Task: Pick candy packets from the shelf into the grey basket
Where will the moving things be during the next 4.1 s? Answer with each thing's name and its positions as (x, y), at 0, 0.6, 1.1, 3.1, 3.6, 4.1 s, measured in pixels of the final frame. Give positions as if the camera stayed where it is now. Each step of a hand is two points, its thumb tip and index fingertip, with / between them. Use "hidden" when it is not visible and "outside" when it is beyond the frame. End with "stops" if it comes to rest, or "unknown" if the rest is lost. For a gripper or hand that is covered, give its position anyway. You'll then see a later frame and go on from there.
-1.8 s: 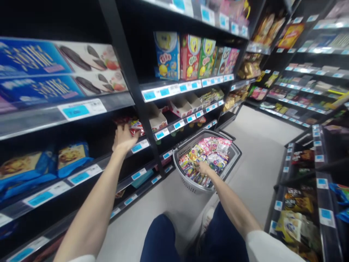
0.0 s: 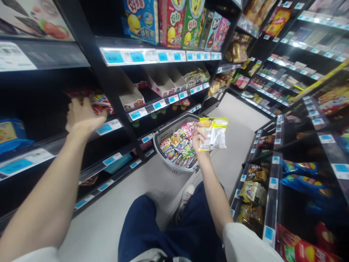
yellow candy packet: (213, 134) (213, 134) (190, 132) (162, 150) (158, 154) (162, 149)
right hand: (206, 127)/(206, 123) (207, 127)/(207, 125) (193, 126)/(197, 125) (166, 148)/(161, 149) (167, 148)/(159, 148) (170, 143)/(163, 143)

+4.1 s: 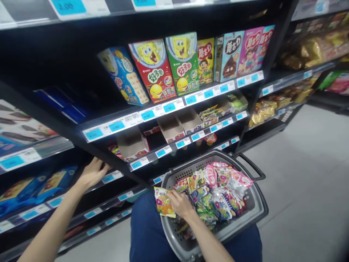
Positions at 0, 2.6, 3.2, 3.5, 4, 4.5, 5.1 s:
yellow candy packet: (165, 202) (197, 180) stops
left hand: (110, 163)/(109, 161) (206, 110)/(202, 109) (197, 166)/(201, 165) (197, 186)/(201, 185) (199, 192)/(201, 193) (199, 190)/(200, 190) (156, 134)/(158, 127)
right hand: (173, 197)/(165, 195) (219, 211)/(217, 214) (218, 210)/(218, 214) (216, 212)/(217, 212) (239, 181)/(251, 173) (235, 181)/(239, 179) (235, 180)/(239, 178)

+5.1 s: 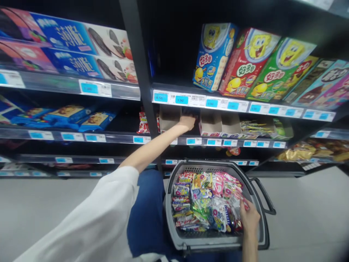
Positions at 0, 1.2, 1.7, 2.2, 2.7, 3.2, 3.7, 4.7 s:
pink candy packet: (236, 202) (230, 193) (222, 179) (214, 173) (215, 174) (203, 162) (216, 173) (225, 173)
left hand: (192, 122)/(195, 117) (219, 199)/(227, 180) (222, 188)/(222, 185) (217, 175)/(217, 173) (220, 172)/(217, 169) (213, 164)/(215, 168) (216, 163)/(213, 166) (215, 157)/(219, 169)
right hand: (242, 200)/(243, 200) (239, 195)/(239, 198) (235, 175)/(234, 172) (219, 176)/(219, 171) (222, 177)/(222, 172) (225, 177)/(225, 173) (225, 177)/(221, 175) (223, 176)/(226, 174)

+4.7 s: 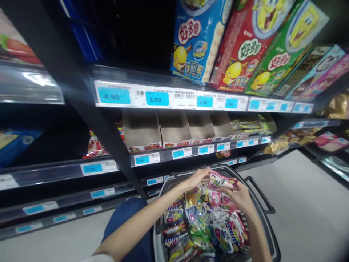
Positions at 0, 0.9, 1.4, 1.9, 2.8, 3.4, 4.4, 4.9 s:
pink candy packet: (222, 182) (205, 118) (197, 116) hidden hidden hidden (194, 112) (194, 112)
blue and white candy packet: (224, 236) (224, 236) (224, 236) (224, 236) (224, 236) (225, 231) (224, 210) (224, 171)
left hand: (210, 167)/(215, 179) (202, 154)/(208, 140) (201, 152)/(205, 144) (200, 152)/(204, 145) (221, 189)/(224, 190) (215, 189)/(219, 188) (219, 222)/(222, 204) (223, 177)/(217, 167)
right hand: (222, 188)/(223, 182) (206, 121)/(212, 117) (200, 113)/(201, 113) (193, 117)/(199, 114) (222, 197)/(224, 202) (220, 234)/(217, 224) (225, 203)/(225, 201) (235, 190)/(233, 191)

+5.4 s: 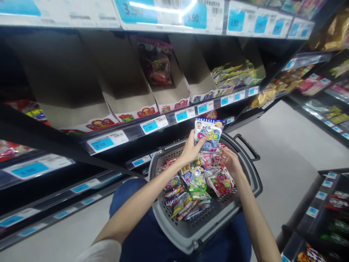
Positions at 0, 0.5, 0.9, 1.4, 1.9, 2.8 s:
blue and white candy packet: (208, 135) (193, 139) (178, 132) (193, 135) (213, 155) (227, 130)
left hand: (205, 136)/(202, 132) (197, 136)/(197, 141) (192, 135)/(188, 140) (198, 138)/(199, 143) (210, 157)/(208, 155) (204, 142)/(205, 130)
right hand: (223, 150)/(222, 150) (223, 150)/(223, 150) (223, 151)/(222, 151) (223, 150)/(222, 150) (216, 160)/(217, 162) (240, 135)/(240, 133)

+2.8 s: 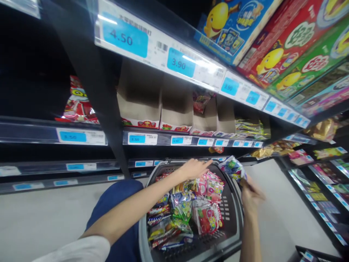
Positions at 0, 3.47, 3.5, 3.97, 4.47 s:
left hand: (208, 170)/(212, 160) (197, 165)/(198, 164) (197, 165)/(198, 164) (196, 166)/(195, 165) (193, 168)/(193, 166)

